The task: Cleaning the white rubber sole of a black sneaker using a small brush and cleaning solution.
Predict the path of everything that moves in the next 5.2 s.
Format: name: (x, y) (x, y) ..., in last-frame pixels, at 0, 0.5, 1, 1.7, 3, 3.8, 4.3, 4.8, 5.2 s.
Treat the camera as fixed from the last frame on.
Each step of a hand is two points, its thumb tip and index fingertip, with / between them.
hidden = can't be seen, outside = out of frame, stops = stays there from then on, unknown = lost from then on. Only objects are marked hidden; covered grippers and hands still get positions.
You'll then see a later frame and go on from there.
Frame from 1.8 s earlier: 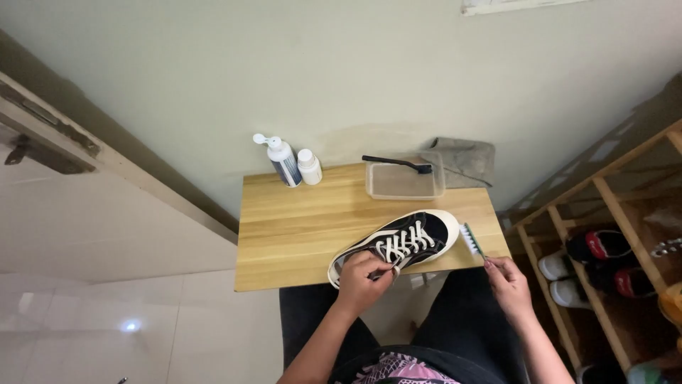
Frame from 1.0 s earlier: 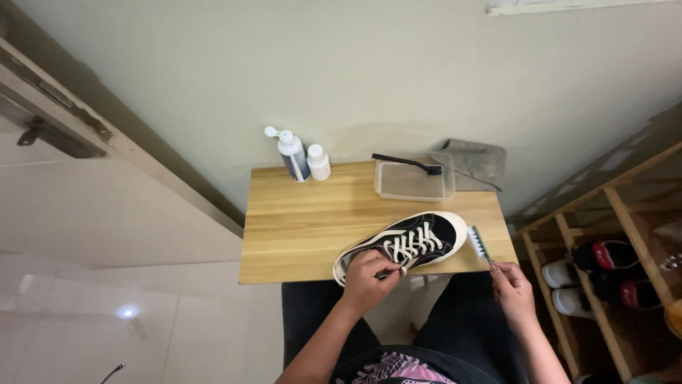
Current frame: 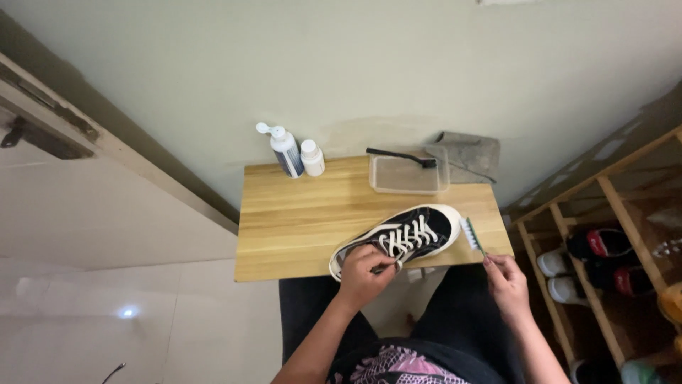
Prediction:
green scrub brush with white bristles: (473, 237) (467, 231) (469, 221) (459, 231) (462, 228) (461, 238) stops
left hand: (393, 264)/(394, 262) (391, 260)/(391, 259) (393, 260)/(393, 259) (389, 258)/(391, 262) (393, 260)/(393, 260) (394, 260)/(394, 259) (393, 262)/(393, 261) (396, 260)/(399, 245) (395, 255)/(404, 239)
right hand: (487, 261)/(485, 261) (481, 252)/(479, 249) (482, 239)/(480, 237) (466, 249)/(468, 245) (469, 249)/(471, 245) (468, 259)/(470, 254) (473, 262)/(473, 258) (474, 259)/(476, 253) (469, 259)/(470, 253)

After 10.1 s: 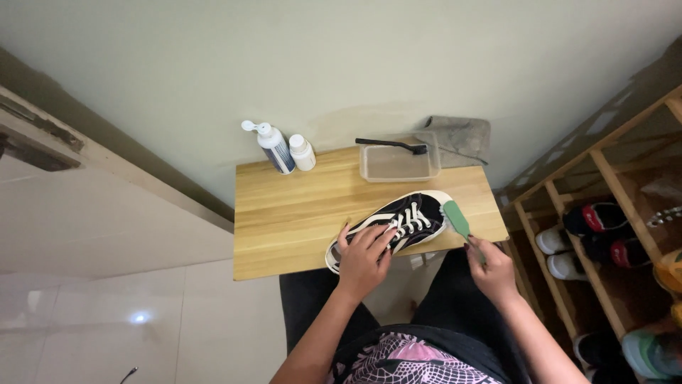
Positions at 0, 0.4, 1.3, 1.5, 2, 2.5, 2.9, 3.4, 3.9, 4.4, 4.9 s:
green scrub brush with white bristles: (459, 223) (469, 216) (467, 216) (468, 216) (472, 215) (467, 215) (464, 215) (469, 213) (468, 215) (452, 187) (395, 159)
right hand: (466, 246)/(466, 237) (475, 239)/(476, 232) (473, 239)/(474, 233) (475, 237)/(475, 231) (478, 238)/(479, 232) (472, 237)/(474, 228) (470, 236)/(470, 228) (476, 234)/(477, 227) (475, 236)/(475, 229) (462, 205)/(462, 199) (406, 164)/(406, 159)

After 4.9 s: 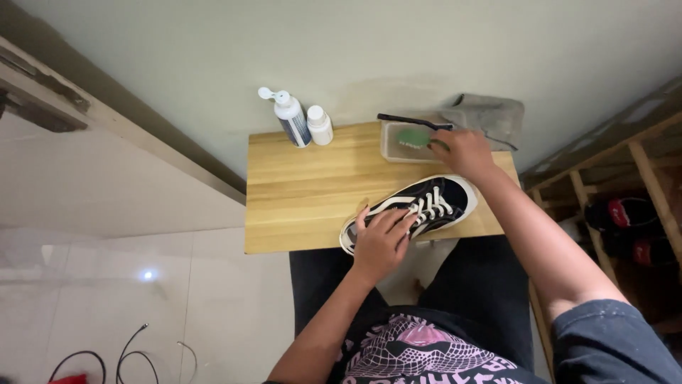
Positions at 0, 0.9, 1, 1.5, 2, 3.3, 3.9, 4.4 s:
green scrub brush with white bristles: (420, 140) (418, 136) (414, 141) (454, 136) (470, 142) (488, 198) (480, 205) (467, 216)
right hand: (432, 145)/(432, 140) (437, 145)/(430, 142) (430, 145)/(428, 145) (467, 148)/(467, 141) (481, 158)/(482, 147) (493, 218)/(493, 211) (484, 226)/(487, 218) (472, 237)/(475, 228)

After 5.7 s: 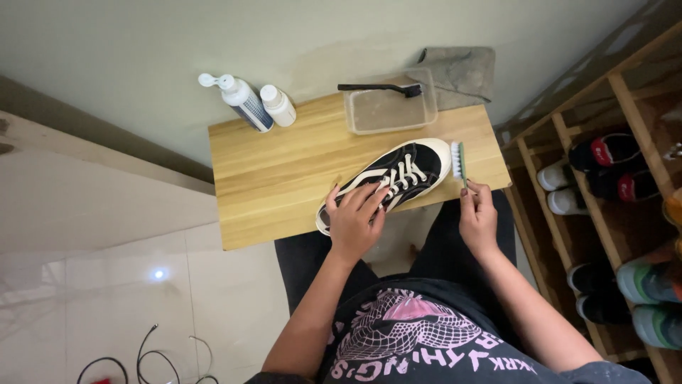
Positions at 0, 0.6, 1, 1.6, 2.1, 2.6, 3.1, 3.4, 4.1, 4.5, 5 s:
right hand: (466, 191)/(466, 184) (472, 176)/(469, 168) (469, 189)/(467, 180) (471, 188)/(469, 180) (473, 191)/(470, 181) (471, 187)/(469, 177) (466, 192)/(464, 180) (467, 186)/(467, 177) stops

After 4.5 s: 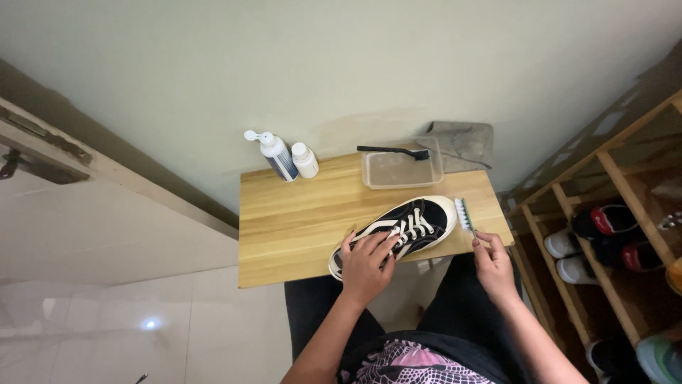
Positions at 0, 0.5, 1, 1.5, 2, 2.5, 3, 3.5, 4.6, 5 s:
green scrub brush with white bristles: (466, 219) (465, 218) (464, 217) (466, 216) (466, 214) (468, 222) (468, 220) (468, 224) (452, 225) (460, 222)
right hand: (478, 244)/(473, 233) (476, 242)/(472, 232) (475, 242)/(475, 232) (478, 240)/(475, 230) (478, 237)/(474, 227) (478, 242)/(475, 233) (477, 240)/(474, 231) (477, 244)/(476, 237) (460, 249)/(460, 239) (467, 243)/(467, 236)

